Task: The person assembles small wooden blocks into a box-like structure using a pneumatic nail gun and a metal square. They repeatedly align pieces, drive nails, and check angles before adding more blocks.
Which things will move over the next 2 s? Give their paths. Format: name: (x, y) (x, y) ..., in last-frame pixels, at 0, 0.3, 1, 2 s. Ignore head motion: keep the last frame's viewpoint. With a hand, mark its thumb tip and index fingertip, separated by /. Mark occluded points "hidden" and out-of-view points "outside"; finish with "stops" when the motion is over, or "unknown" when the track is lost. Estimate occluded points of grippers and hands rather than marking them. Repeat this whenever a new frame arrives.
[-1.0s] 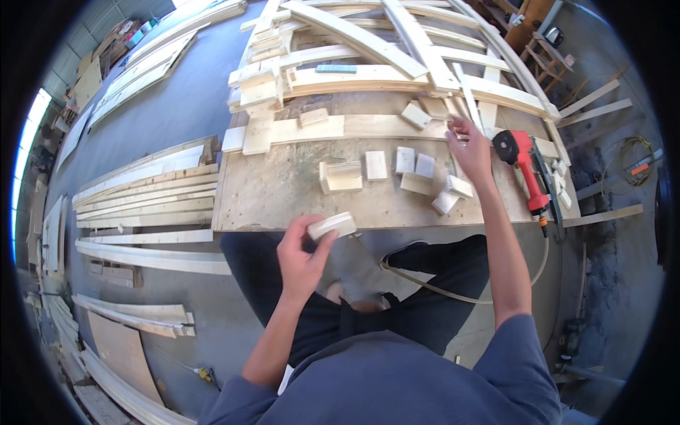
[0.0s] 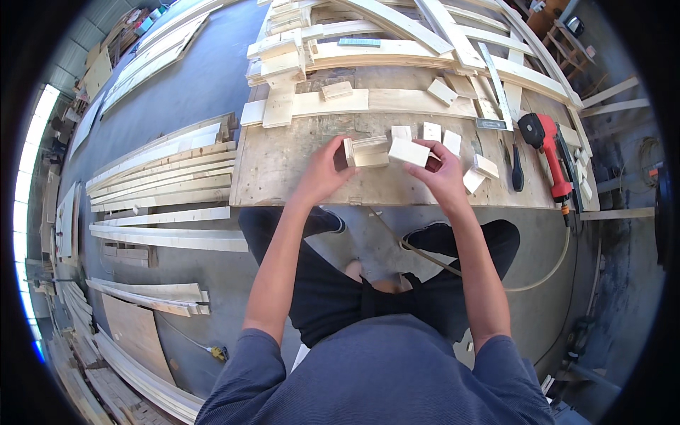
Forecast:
small wooden block: (409, 153) (409, 164) (377, 168) (378, 172)
left hand: (360, 172)/(352, 141) (360, 181)/(353, 153) (363, 183)/(359, 155) (366, 188)/(357, 149)
right hand: (406, 166)/(412, 144) (403, 176)/(410, 158) (381, 173)/(391, 154) (388, 178)/(391, 164)

